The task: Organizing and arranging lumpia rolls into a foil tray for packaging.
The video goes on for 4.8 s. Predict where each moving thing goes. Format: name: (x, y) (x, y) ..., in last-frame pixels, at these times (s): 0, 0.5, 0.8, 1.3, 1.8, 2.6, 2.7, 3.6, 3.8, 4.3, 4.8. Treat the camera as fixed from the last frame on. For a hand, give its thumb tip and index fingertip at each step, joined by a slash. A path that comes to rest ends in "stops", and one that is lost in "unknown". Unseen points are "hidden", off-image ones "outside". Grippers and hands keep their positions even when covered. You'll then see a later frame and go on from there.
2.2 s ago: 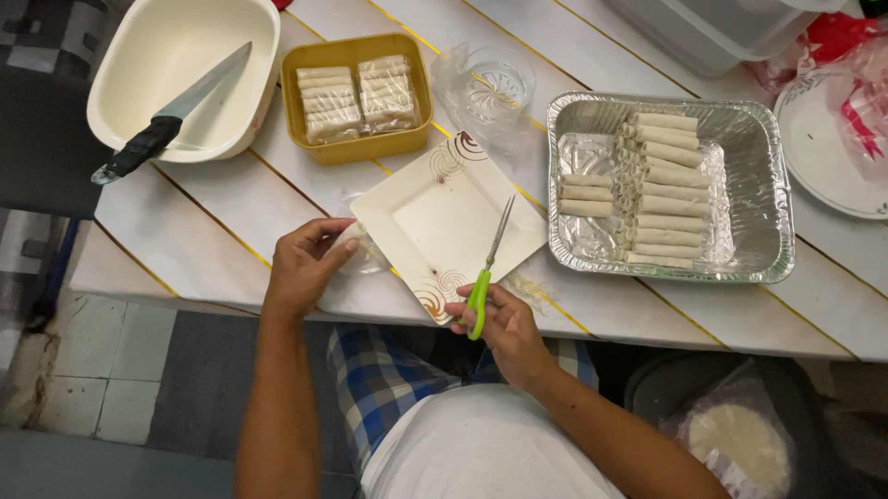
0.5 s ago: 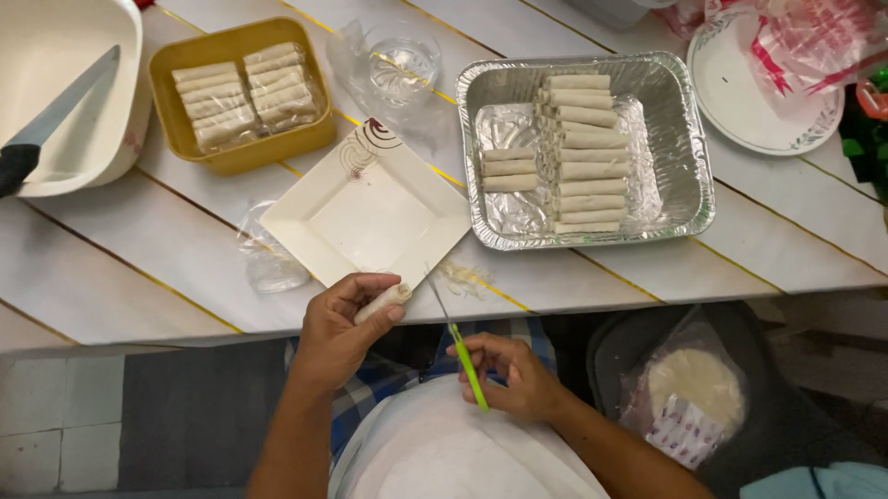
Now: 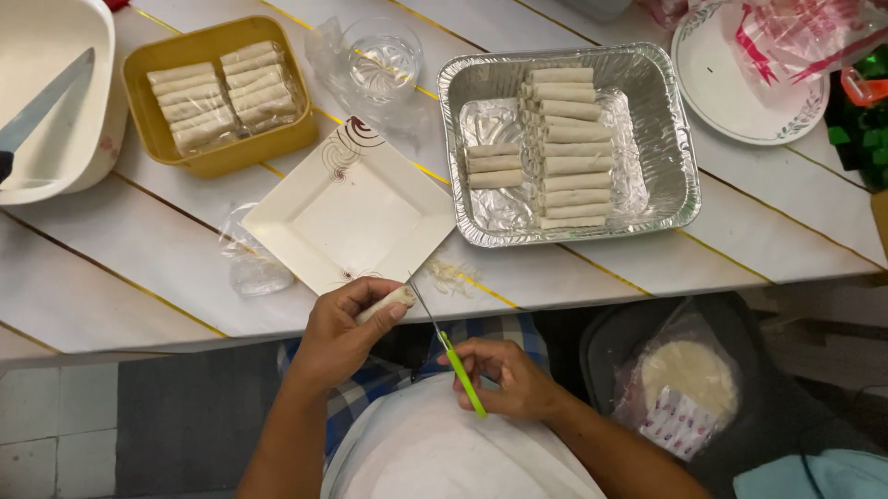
green-handled scissors: (444, 337) (460, 329) (471, 328) (464, 332) (462, 331) (461, 333) (461, 333) (467, 331) (466, 329) (463, 329) (472, 325)
lumpia roll: (387, 305) (395, 296) (411, 292) (419, 292) (419, 293) (420, 296) stops
left hand: (402, 306)/(405, 294) (413, 297)/(417, 291) (427, 294)/(425, 302) (435, 298)/(439, 295) (435, 296)/(438, 285) (438, 299)/(441, 293) (437, 299)/(441, 293) (444, 299)/(443, 302) (444, 299)/(445, 300) (444, 300)/(445, 306) (444, 300)/(445, 292)
right hand: (455, 398)/(440, 363) (469, 389)/(454, 360) (480, 390)/(467, 359) (476, 392)/(458, 361) (478, 393)/(456, 362) (469, 389)/(454, 361) (470, 387)/(455, 361) (478, 388)/(461, 360) (478, 387)/(459, 360) (470, 385)/(456, 360) (476, 377)/(462, 350)

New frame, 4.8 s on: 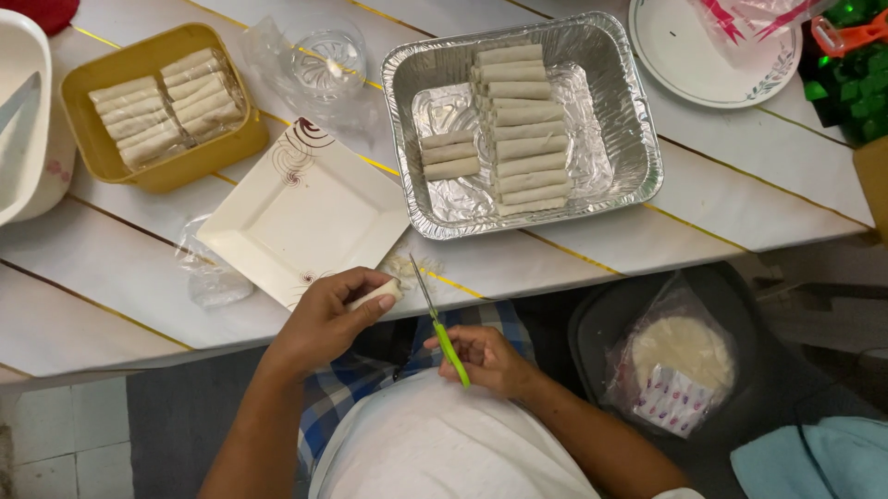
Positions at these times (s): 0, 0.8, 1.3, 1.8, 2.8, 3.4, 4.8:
green-handled scissors: (436, 319) (432, 322) (429, 321) (426, 319) (420, 317) (419, 316) (449, 298)
lumpia roll: (375, 295) (376, 294) (373, 291) (360, 283) (359, 288) (360, 287) (347, 286)
left hand: (393, 297)/(396, 288) (395, 310)/(393, 275) (388, 301)/(385, 270) (375, 283)/(380, 261) (373, 292)/(385, 269) (376, 290)/(386, 269) (365, 294)/(356, 265)
right hand: (441, 371)/(428, 344) (443, 378)/(427, 349) (441, 378)/(425, 350) (436, 377)/(423, 348) (431, 367)/(431, 325) (432, 359)/(428, 323) (476, 339)/(478, 302)

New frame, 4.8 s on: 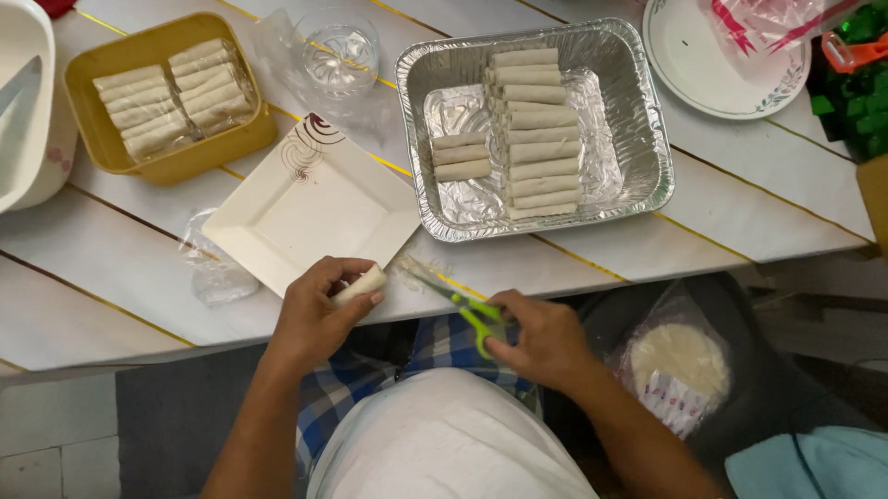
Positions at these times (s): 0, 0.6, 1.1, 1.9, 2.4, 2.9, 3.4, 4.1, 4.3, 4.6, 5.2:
green-handled scissors: (459, 301) (510, 260) stops
lumpia roll: (359, 287) (349, 287) (377, 245) (477, 132) stops
left hand: (379, 296)/(370, 266) (368, 296)/(360, 266) (392, 257)/(388, 231) (475, 140)/(477, 128) (470, 131)/(468, 127) (463, 140)/(471, 128) stops
right hand: (487, 344)/(489, 306) (554, 290)/(546, 253) (557, 283)/(556, 252) (569, 255)/(580, 233) (577, 250)/(585, 231) stops

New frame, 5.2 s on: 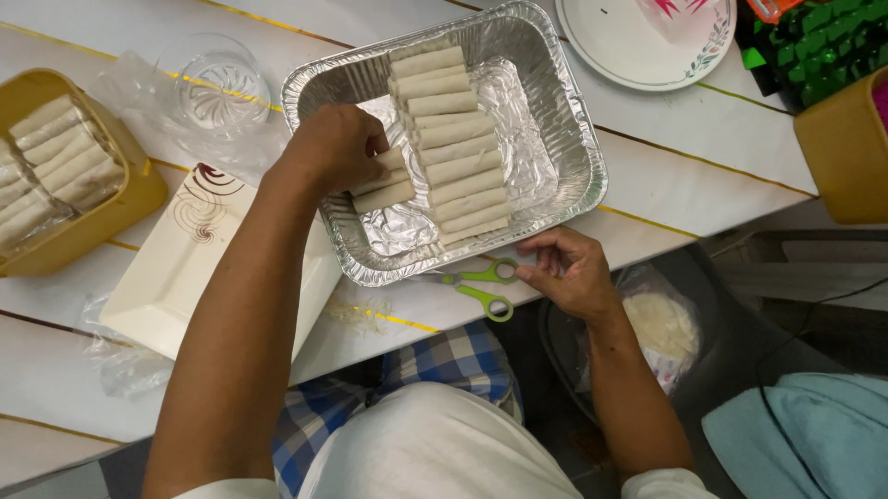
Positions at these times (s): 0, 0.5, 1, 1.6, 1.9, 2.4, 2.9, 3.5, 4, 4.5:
lumpia roll: (384, 161) (386, 161) (356, 189) (332, 297) (292, 343) (272, 400) (270, 418) (304, 403) (205, 462) (180, 477)
small clear plastic bag: (122, 352) (122, 352) (122, 352) (122, 352) (122, 352) (122, 352) (122, 352) (122, 352) (118, 349) (93, 412)
left hand: (379, 172)/(382, 155) (380, 176)/(380, 158) (368, 209)/(355, 190) (347, 297)/(320, 282) (319, 331)/(290, 322) (279, 396)/(263, 365) (270, 414)/(259, 398) (155, 438)/(120, 433) (91, 394)/(73, 397) (65, 481)/(59, 498)
right hand: (515, 271)/(522, 247) (517, 271)/(522, 247) (518, 271)/(523, 245) (361, 366)/(383, 295) (287, 371)/(277, 338) (263, 437)/(251, 402) (265, 446)/(249, 415) (301, 420)/(296, 388) (200, 481)/(187, 453) outside/(164, 469)

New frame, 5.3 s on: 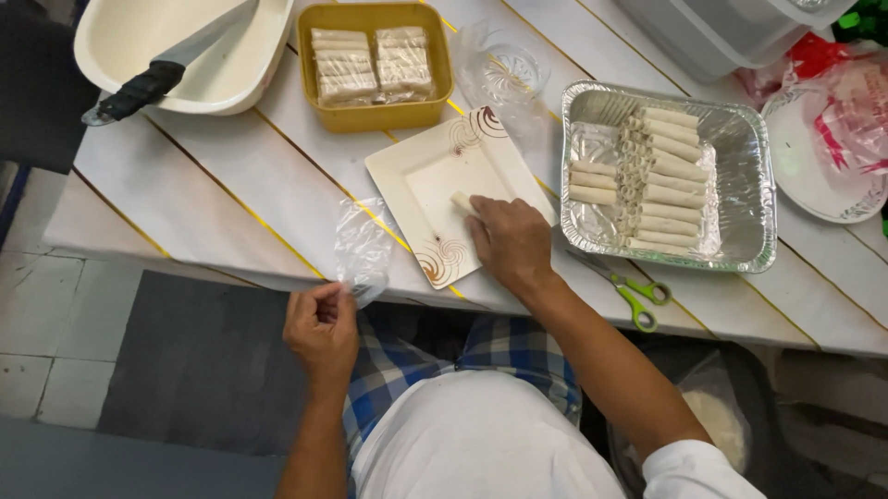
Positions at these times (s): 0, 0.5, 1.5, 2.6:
small clear plastic bag: (362, 252) (369, 256) (352, 290) (354, 323)
left hand: (344, 291)/(339, 289) (354, 291)/(348, 302) (361, 317)/(351, 337) (358, 327)/(356, 347)
right hand: (471, 219)/(473, 201) (388, 301)/(394, 257) (376, 304)/(381, 302) (380, 313)/(387, 315)

